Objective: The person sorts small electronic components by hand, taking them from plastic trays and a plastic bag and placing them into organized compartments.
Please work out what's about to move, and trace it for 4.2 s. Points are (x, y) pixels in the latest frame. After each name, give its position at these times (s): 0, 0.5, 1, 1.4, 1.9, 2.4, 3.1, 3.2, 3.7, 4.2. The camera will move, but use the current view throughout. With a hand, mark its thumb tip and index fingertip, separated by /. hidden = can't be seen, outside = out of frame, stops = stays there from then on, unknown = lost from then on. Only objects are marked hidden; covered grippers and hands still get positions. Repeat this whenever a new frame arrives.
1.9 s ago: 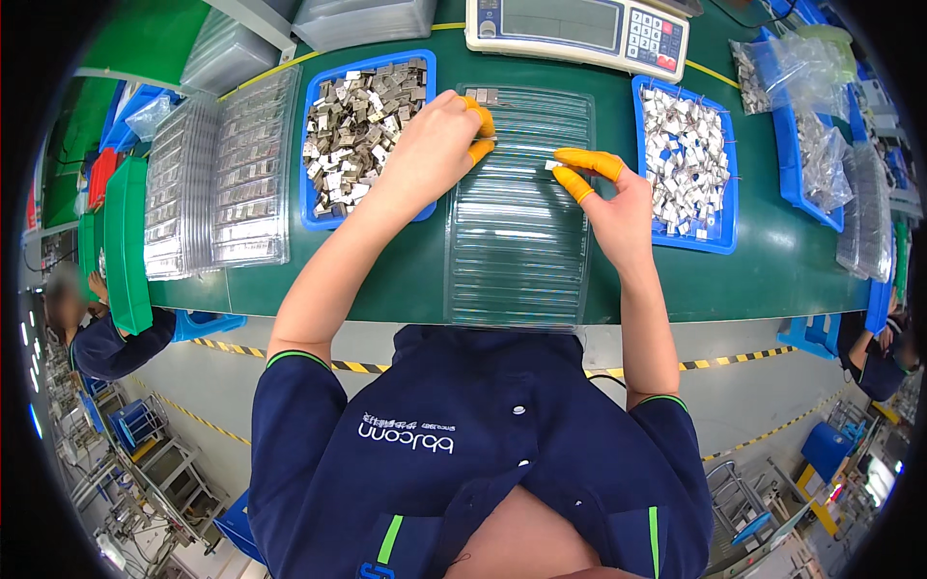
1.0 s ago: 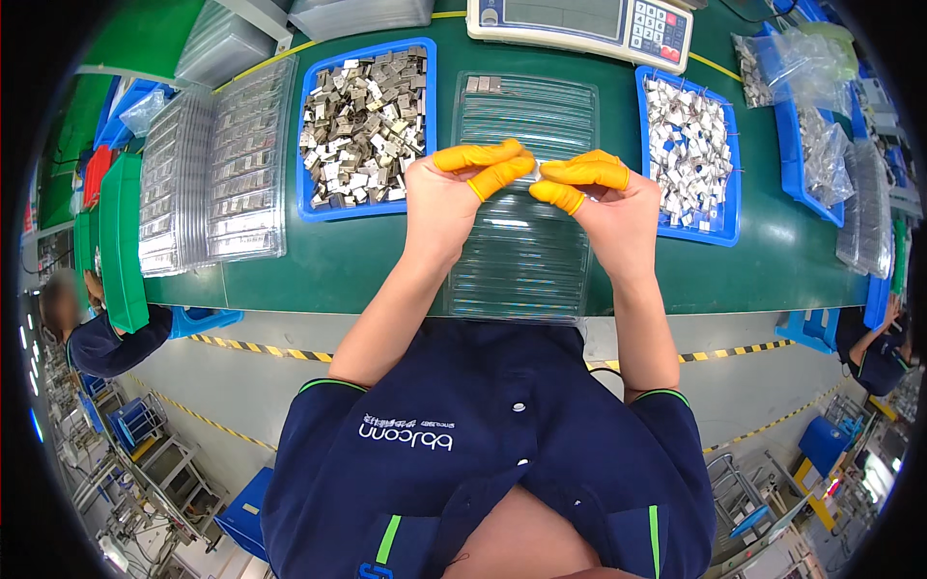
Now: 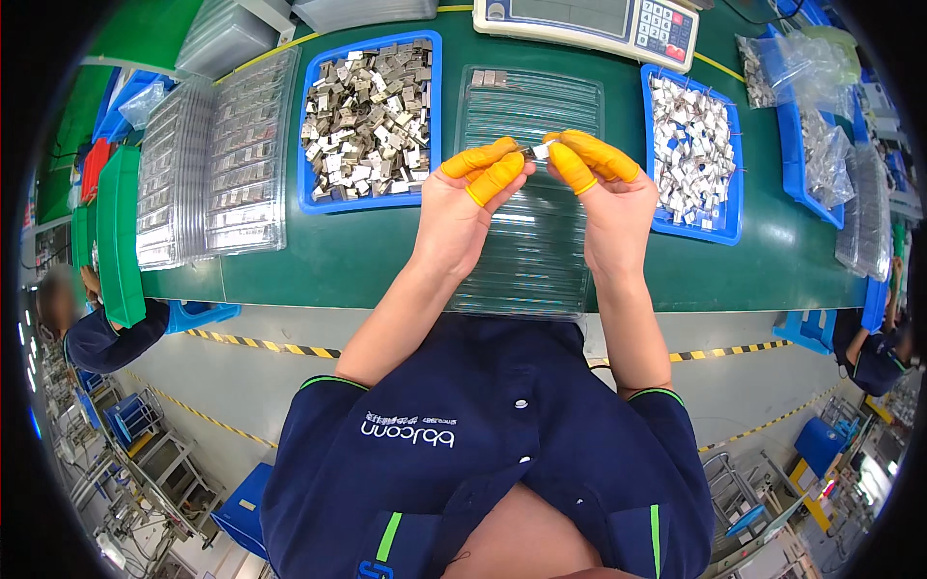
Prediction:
small metal connector shell: (530, 153) (539, 176) (524, 89) (517, 85) (509, 81) stops
small white connector insert: (542, 151) (544, 176) hidden hidden hidden hidden hidden hidden hidden hidden
small white connector insert: hidden hidden hidden hidden hidden hidden (548, 121) (538, 127) (528, 168) (531, 142)
left hand: (505, 164)/(509, 142) (522, 180)/(522, 157) (490, 173)/(482, 144) (516, 267)/(517, 226) (416, 117)/(413, 93) (406, 99)/(406, 96) (481, 145)/(492, 132) (495, 151)/(510, 138) (504, 151)/(520, 150) (496, 134)/(510, 124)
right hand: (558, 158)/(563, 135) (552, 185)/(550, 161) (545, 101)/(548, 85) (535, 91)/(532, 81) (690, 155)/(696, 140) (697, 171)/(701, 158) (550, 145)/(553, 109) (535, 146)/(540, 110) (539, 176)/(533, 148) (540, 167)/(542, 147)

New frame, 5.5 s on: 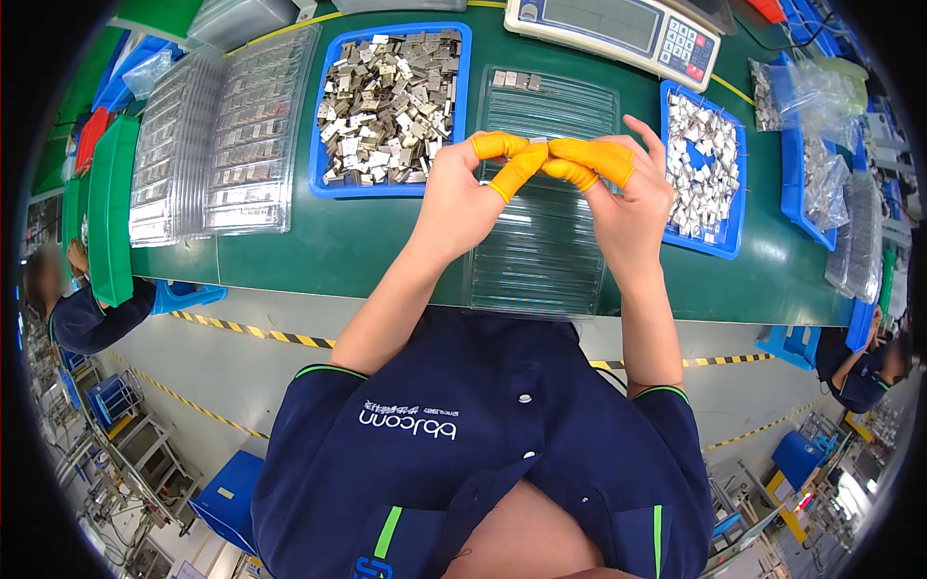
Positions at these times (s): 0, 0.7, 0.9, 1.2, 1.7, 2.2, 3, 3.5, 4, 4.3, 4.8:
small metal connector shell: (539, 143) (517, 132) (506, 132) (495, 136) (547, 87) stops
small metal connector shell: hidden hidden hidden hidden hidden hidden hidden (491, 91) (517, 136) (527, 174) (540, 205)
small white connector insert: hidden hidden hidden hidden hidden hidden hidden (555, 129) (530, 138) (549, 176) (549, 210)
left hand: (533, 166)/(536, 153) (518, 149)/(521, 142) (507, 153)/(505, 142) (498, 153)/(502, 147) (491, 239)/(497, 220) (459, 178)/(463, 153) (419, 29)/(417, 14) (480, 106)/(482, 75) (502, 152)/(501, 127) (505, 184)/(514, 162) (518, 212)/(526, 188)
right hand: (564, 171)/(564, 144) (549, 153)/(548, 138) (538, 152)/(538, 137) (527, 153)/(522, 137) (577, 97)/(575, 86) (688, 133)/(692, 120) (694, 176)/(696, 166) (567, 149)/(561, 123) (557, 151)/(552, 130) (565, 192)/(564, 171) (554, 221)/(544, 189)

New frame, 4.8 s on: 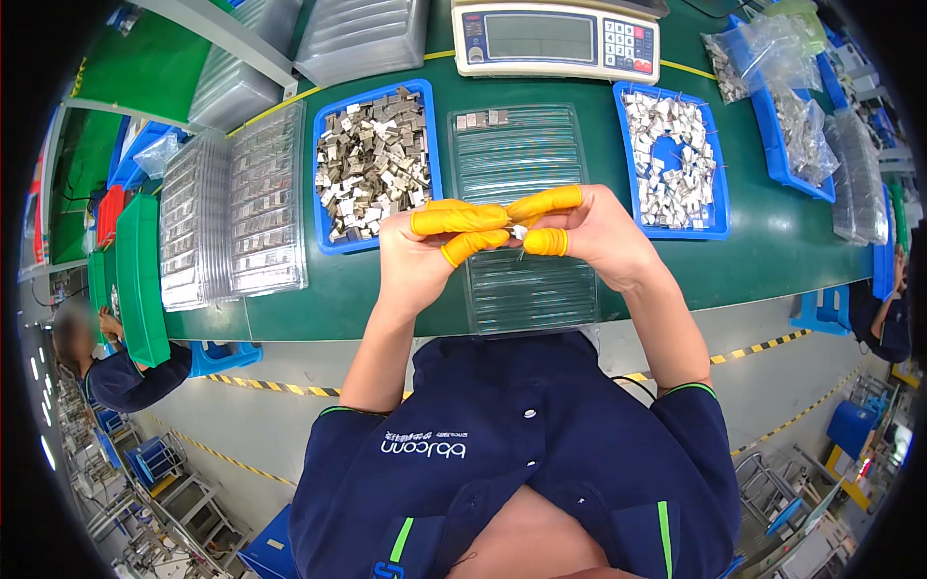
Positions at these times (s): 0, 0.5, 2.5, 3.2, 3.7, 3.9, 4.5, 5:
small metal connector shell: (510, 229) (502, 198) (517, 118) hidden hidden hidden (524, 117) (524, 117)
left hand: (492, 239)/(494, 217) (492, 213)/(492, 194) (504, 289)/(490, 242) unknown
right hand: (523, 240)/(512, 213) (514, 224)/(508, 204) (545, 132)/(536, 117) (541, 152)/(523, 120) (537, 152)/(521, 124) (534, 156)/(519, 126) (601, 133)/(595, 103) (656, 192)/(656, 171)

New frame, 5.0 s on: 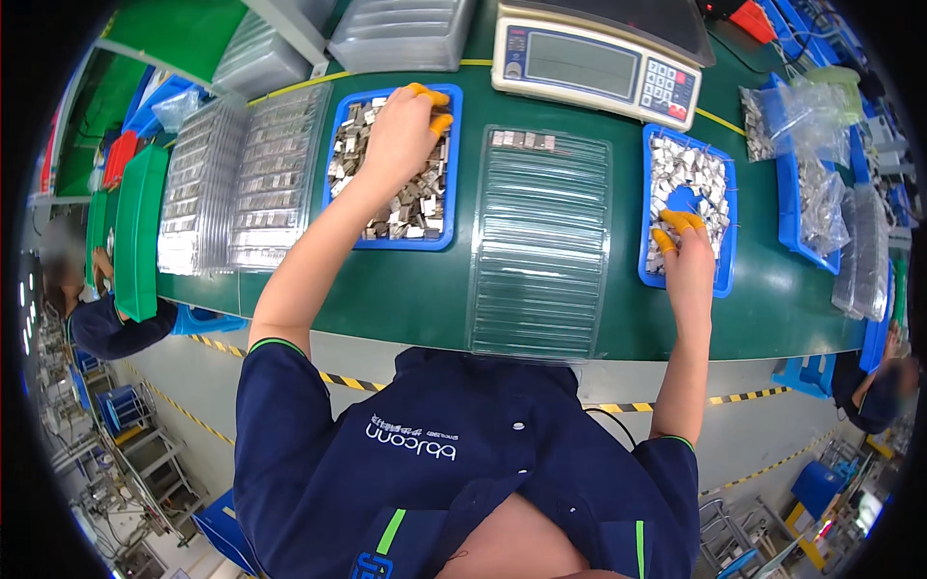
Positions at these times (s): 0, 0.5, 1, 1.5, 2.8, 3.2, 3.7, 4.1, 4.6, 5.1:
small metal connector shell: hidden (458, 112) (507, 188) (561, 214) (575, 221) (561, 143) stops
small white connector insert: hidden hidden (693, 208) (569, 216) hidden hidden hidden hidden hidden hidden
small white connector insert: hidden hidden hidden hidden hidden hidden hidden hidden (693, 209) (610, 198)
left hand: (442, 116)/(442, 96) (449, 123)/(448, 104) (504, 195)/(496, 172) (544, 225)/(555, 200) (561, 220)/(561, 204) (485, 251)/(484, 231) (450, 234)/(445, 213) (423, 103)/(418, 82) (435, 98)/(432, 88) (464, 156)/(462, 129)
right hand: (665, 237)/(670, 217) (695, 224)/(704, 214) (697, 218)/(700, 204) (588, 230)/(587, 205) (583, 234)/(584, 215) (580, 148)/(581, 137) (601, 153)/(599, 138) (679, 221)/(687, 201) (698, 224)/(707, 208) (609, 211)/(608, 184)

